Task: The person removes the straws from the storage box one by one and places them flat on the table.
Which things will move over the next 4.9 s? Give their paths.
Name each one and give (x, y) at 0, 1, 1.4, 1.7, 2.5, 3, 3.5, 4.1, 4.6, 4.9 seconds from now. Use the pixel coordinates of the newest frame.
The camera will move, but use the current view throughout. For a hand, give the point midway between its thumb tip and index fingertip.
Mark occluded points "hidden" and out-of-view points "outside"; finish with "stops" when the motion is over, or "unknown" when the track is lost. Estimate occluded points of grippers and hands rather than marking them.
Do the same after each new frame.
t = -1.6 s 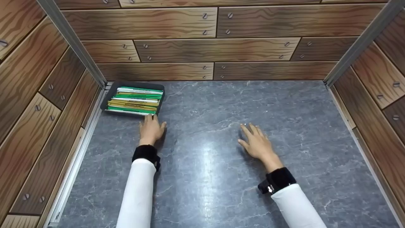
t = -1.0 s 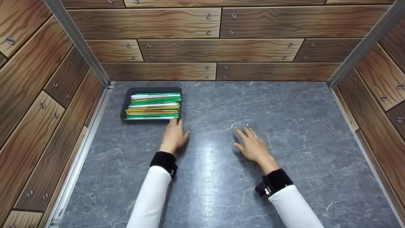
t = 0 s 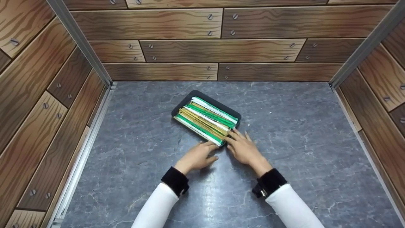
black storage tray: (206, 119) (219, 131) (223, 132) stops
brown wrapped straw: hidden hidden hidden hidden hidden (228, 131) (230, 136) (256, 124) (289, 134) (293, 134)
left hand: (224, 153) (207, 136) (207, 133) (207, 135) stops
right hand: (230, 144) (229, 164) (227, 159) (232, 143) (235, 143) (234, 142) (235, 142) (263, 135) (292, 141) (296, 143)

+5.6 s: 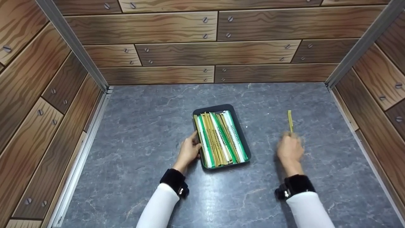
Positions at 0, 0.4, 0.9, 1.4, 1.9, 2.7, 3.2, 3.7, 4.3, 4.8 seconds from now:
green wrapped straw: hidden (224, 136) (224, 136) (223, 135) (224, 135) (273, 127) (288, 129) (290, 134) stops
right hand: (286, 139) (239, 145) (234, 142) (234, 142) (235, 142) (279, 136) (291, 141) (293, 142) unknown

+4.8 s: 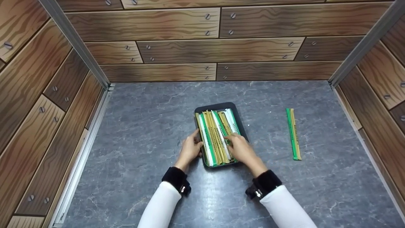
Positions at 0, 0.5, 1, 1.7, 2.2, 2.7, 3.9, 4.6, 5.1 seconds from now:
green wrapped straw: (225, 132) (225, 134) (226, 134) (235, 127) (276, 124) (291, 131) stops
right hand: (231, 144) (234, 144) (235, 144) (245, 141) (284, 138) (297, 142) (267, 138) (237, 148) (237, 146)

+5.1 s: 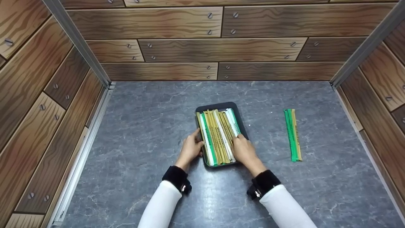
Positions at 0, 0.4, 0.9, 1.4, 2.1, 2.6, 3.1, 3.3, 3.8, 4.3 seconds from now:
brown wrapped straw: (228, 133) (224, 131) (240, 122) (273, 131) (285, 134) (289, 134) stops
right hand: (238, 146) (239, 146) (248, 132) (279, 136) (291, 140) (294, 141) (256, 136) (242, 140) (240, 147) (241, 148)

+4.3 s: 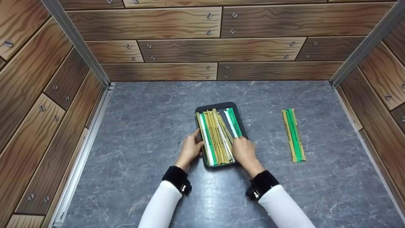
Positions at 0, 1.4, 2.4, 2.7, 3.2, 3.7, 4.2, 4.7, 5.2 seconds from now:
brown wrapped straw: (227, 133) (292, 120) (302, 134) stops
right hand: (241, 147) (297, 134) (310, 144) (305, 139) (248, 143) (222, 149) (230, 148) (229, 147) (238, 143)

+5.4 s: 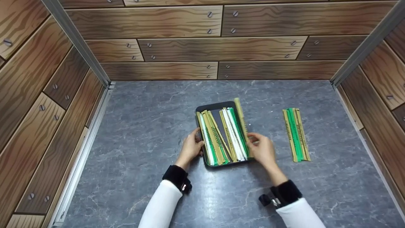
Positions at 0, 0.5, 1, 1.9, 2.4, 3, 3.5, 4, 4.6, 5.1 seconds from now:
brown wrapped straw: (244, 127) (283, 124) (287, 131) stops
brown wrapped straw: hidden (221, 135) (221, 135) (221, 135) (221, 135) (219, 133) (220, 133) (221, 134) (240, 125) (277, 129)
right hand: (252, 141) (290, 139) (295, 144) (278, 138) (233, 144) (229, 146) (232, 147) (229, 147) (248, 139) (283, 141)

